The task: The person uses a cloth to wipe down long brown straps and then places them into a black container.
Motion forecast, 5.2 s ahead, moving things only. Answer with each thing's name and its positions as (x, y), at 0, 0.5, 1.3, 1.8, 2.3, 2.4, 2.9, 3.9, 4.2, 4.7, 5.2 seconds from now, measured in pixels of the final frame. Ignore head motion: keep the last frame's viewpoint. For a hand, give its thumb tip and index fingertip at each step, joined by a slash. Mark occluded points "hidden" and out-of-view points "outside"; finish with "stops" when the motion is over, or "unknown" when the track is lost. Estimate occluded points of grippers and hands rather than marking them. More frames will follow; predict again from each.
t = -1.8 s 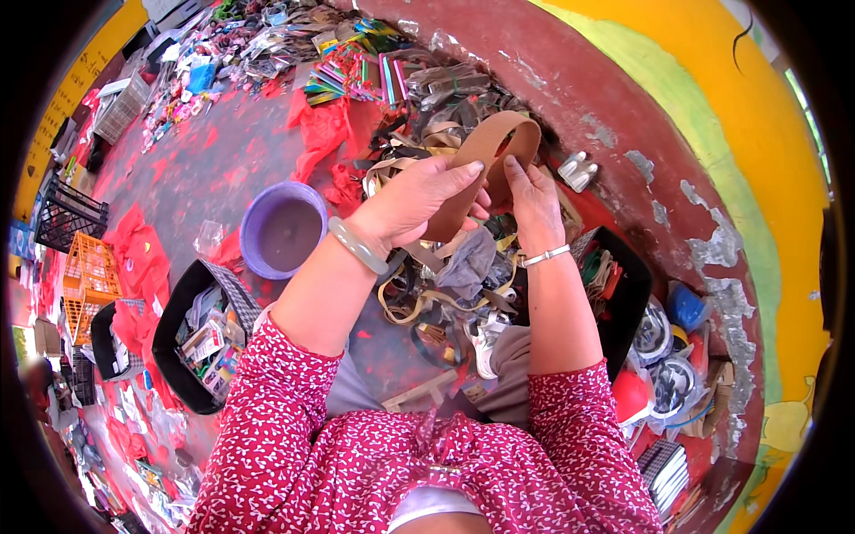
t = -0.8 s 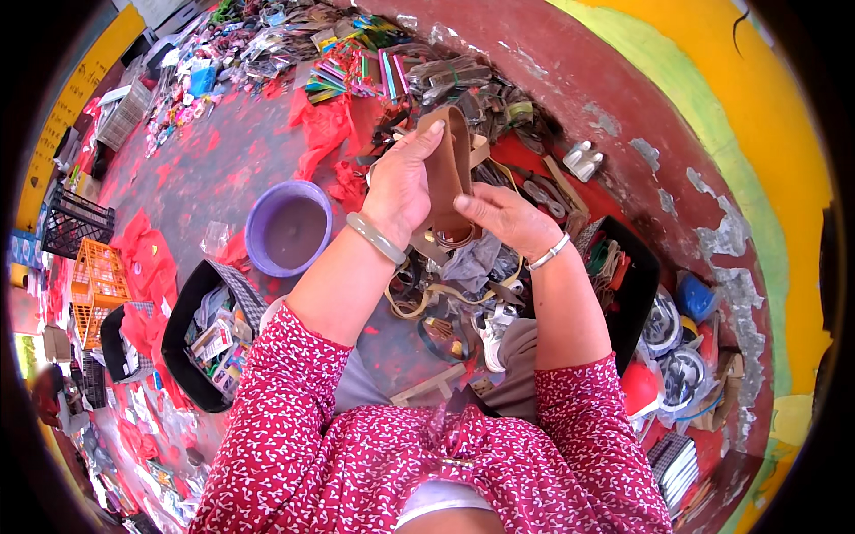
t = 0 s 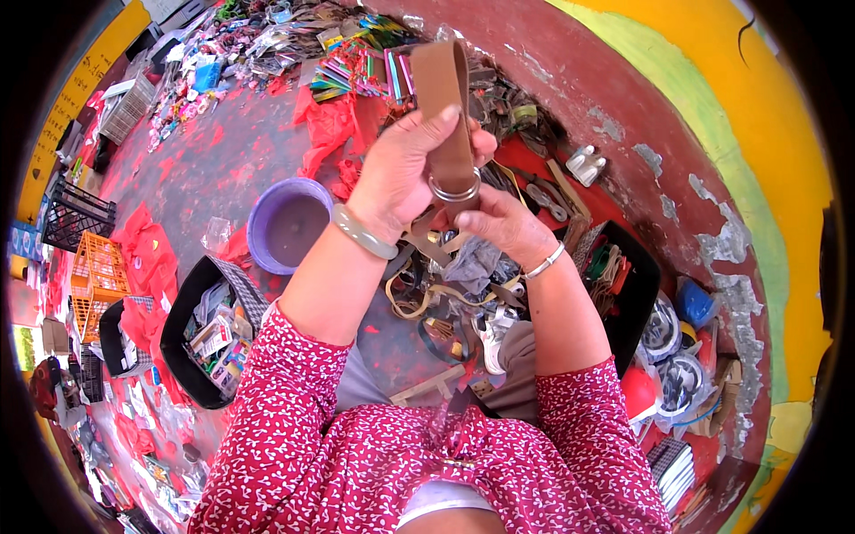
brown strap with silver rings: (448, 133) (373, 108) (498, 176) (497, 184) (501, 187) (503, 181) (465, 138) (322, 94) (409, 132) (486, 175) (490, 180)
left hand: (442, 108)/(467, 120) (331, 58)/(397, 59) (496, 183)/(501, 175) (497, 189)/(505, 185) (505, 191)/(515, 181) (507, 190)/(519, 178) (462, 134)/(479, 123) (292, 50)/(323, 45) (410, 106)/(423, 112) (483, 170)/(496, 164) (491, 170)/(501, 160)
right hand: (454, 217)/(438, 203) (485, 187)/(482, 188) (542, 158)/(528, 151) (542, 157)/(526, 136) (539, 153)/(525, 129) (540, 154)/(527, 127) (535, 151)/(505, 136) (469, 194)/(465, 196) (526, 162)/(513, 165) (531, 161)/(519, 157) (530, 153)/(511, 145)

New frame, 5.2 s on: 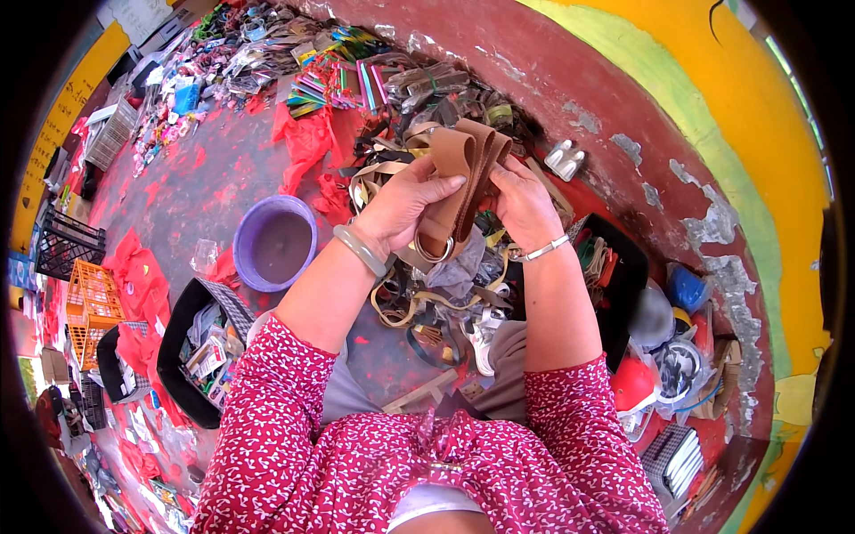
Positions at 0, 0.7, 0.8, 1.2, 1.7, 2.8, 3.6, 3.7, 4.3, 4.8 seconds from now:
brown strap with silver rings: (457, 184) (447, 172) (432, 156) (395, 131) (449, 167) (478, 148) (602, 305) (603, 308) (592, 308) (592, 306)
left hand: (456, 174)/(466, 164) (441, 163)/(450, 160) (420, 144)/(433, 144) (379, 119)/(403, 118) (436, 161)/(445, 152) (460, 171)/(470, 152) (456, 240)/(457, 246) (460, 245)/(459, 252) (456, 266)/(458, 270) (456, 281)/(456, 284)
right hand: (495, 154)/(476, 148) (504, 144)/(490, 132) (507, 146)/(491, 142) (461, 177)/(432, 193) (472, 165)/(472, 154) (488, 176)/(494, 174) (603, 315)/(606, 316) (602, 315)/(605, 316) (587, 314)/(590, 310) (582, 320)/(595, 313)

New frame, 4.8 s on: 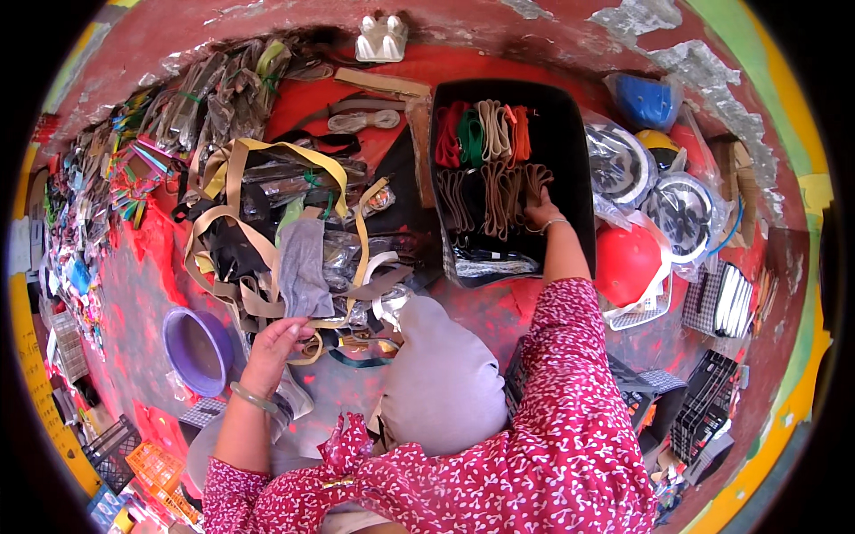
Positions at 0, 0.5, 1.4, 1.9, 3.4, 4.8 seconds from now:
tan strap with black rings: (227, 215) (227, 215) (227, 215) (227, 215) (227, 215) (247, 212)
grey cloth: (303, 267) (303, 267) (303, 267) (303, 267) (303, 267) (291, 229)
left hand: (295, 326)/(305, 320) (298, 326)/(308, 320) (310, 336)/(319, 331) (108, 356)/(122, 354) (109, 381)/(116, 376) (137, 382)/(133, 354)
right hand: (529, 209)/(544, 189) (527, 210)/(530, 187) (535, 180)/(549, 170) (346, 198)/(337, 183) (201, 213)/(206, 206) (185, 233)/(202, 219)

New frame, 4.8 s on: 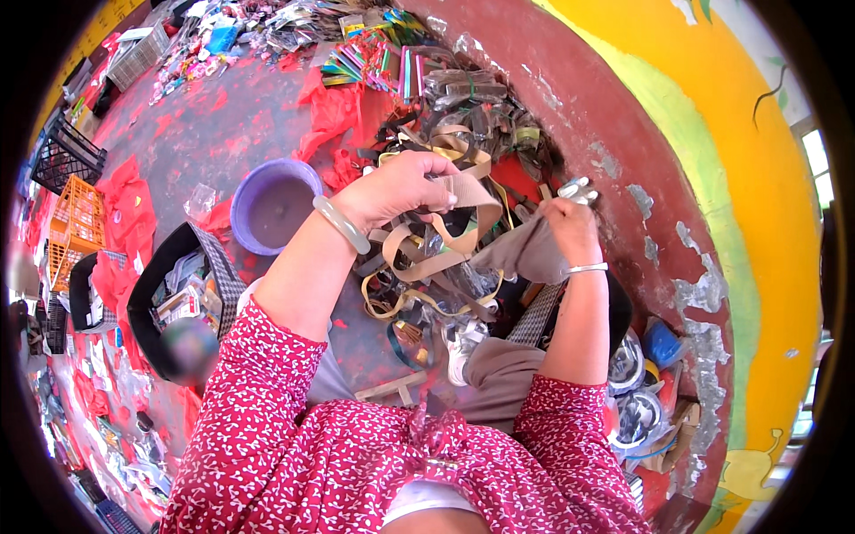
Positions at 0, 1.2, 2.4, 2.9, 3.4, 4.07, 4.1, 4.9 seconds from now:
tan strap with black rings: (468, 200) (467, 174) (477, 178) (473, 179) (353, 166) (415, 179) (426, 173) (485, 169)
grey cloth: (532, 250) (410, 245) (402, 241) (393, 246) (386, 260) (500, 311) (500, 303) (450, 237)
left hand: (457, 199)/(463, 186) (444, 210)/(459, 187) (462, 162)/(471, 161) (437, 136)/(447, 150) (378, 104)/(391, 113) (297, 84)/(316, 87) (303, 85)/(326, 88) (472, 159)/(486, 171)
right hand: (549, 205)/(551, 209) (441, 229)/(436, 216) (431, 195)/(427, 175) (414, 200)/(407, 188) (400, 221)/(398, 223) (499, 271)/(495, 274) (507, 258)/(500, 263) (470, 185)/(460, 181)

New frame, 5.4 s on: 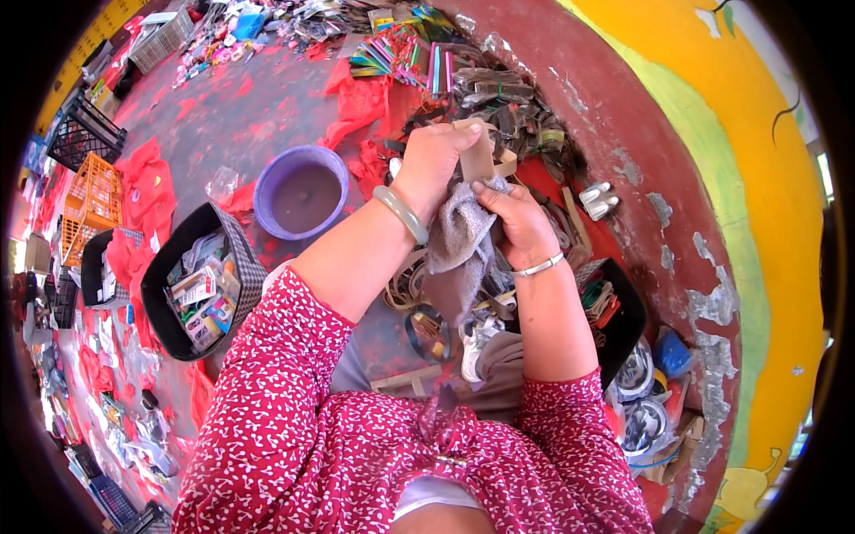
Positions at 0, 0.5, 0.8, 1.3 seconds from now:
tan strap with black rings: (477, 158) (468, 177) (548, 129) (509, 210)
grey cloth: (461, 240) (462, 287) (522, 204) (558, 170)
left hand: (476, 128)/(484, 130) (445, 93)/(455, 98) (464, 70)/(484, 76) (501, 155)/(496, 159)
right hand: (478, 186)/(468, 183) (482, 242)/(467, 242) (561, 187)/(546, 177) (600, 164)/(587, 152)

